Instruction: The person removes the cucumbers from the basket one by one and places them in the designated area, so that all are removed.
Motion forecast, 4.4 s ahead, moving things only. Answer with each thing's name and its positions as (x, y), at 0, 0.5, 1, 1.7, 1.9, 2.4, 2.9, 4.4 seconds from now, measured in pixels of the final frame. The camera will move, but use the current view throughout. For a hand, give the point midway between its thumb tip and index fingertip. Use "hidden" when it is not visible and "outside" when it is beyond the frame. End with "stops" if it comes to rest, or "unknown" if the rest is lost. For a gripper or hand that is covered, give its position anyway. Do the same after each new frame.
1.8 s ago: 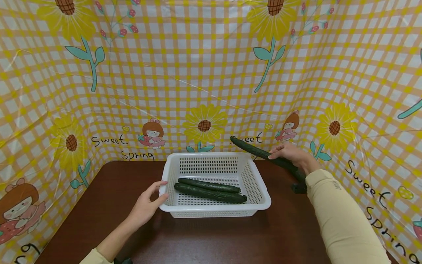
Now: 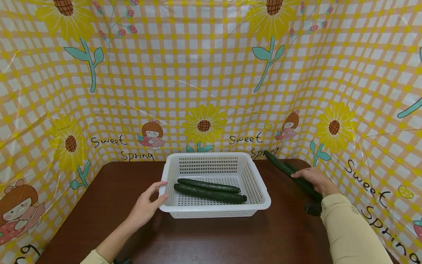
long dark green cucumber: (292, 173) (297, 176) (295, 179) stops

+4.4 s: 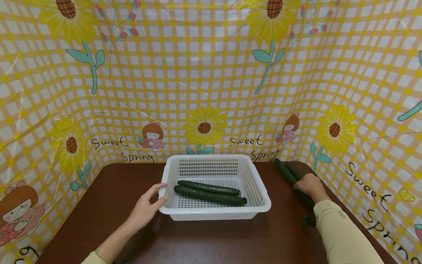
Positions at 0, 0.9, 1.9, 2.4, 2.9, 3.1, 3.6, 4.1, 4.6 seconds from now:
right hand: (308, 187) (301, 172) (285, 158) (273, 155) (259, 155) (254, 156) (242, 161) (230, 163) (225, 168)

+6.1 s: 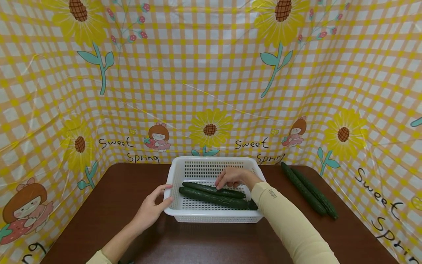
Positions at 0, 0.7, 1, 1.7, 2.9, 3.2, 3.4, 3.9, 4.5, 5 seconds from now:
slim dark green cucumber: (214, 190) (214, 190) (213, 190) (212, 187) (212, 187) (212, 187) (212, 187) (212, 187) (213, 185) (216, 179)
right hand: (227, 186) (231, 191) (230, 191) (228, 186) (231, 186) (232, 187) (233, 187) (232, 186) (232, 182) (235, 176)

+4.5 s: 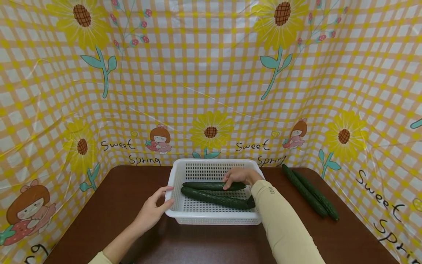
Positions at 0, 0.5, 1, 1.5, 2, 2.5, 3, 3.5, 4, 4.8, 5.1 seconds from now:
slim dark green cucumber: (214, 186) (216, 180) (220, 174) (225, 168) (233, 162) (246, 158) (258, 158) (270, 161) (281, 167) (292, 181) (293, 183)
right hand: (233, 183) (236, 178) (239, 171) (247, 167) (254, 163) (265, 159) (276, 158) (286, 162) (295, 168) (305, 180) (306, 183)

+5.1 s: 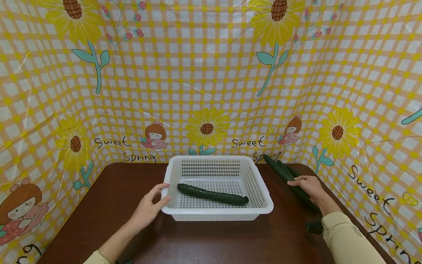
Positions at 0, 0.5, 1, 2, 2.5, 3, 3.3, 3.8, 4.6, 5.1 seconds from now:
right hand: (300, 179) (298, 183) (297, 189) (300, 190) (298, 185) (297, 183) (296, 178) (290, 171) (270, 162) (257, 161)

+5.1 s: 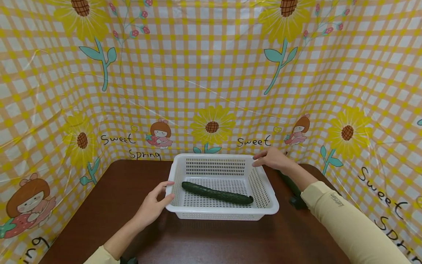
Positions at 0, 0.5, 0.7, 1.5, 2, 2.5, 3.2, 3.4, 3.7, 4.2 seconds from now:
right hand: (262, 160) (248, 165) (244, 167) (233, 174) (230, 181) (231, 186) (232, 193) (234, 194) (234, 192) (233, 188)

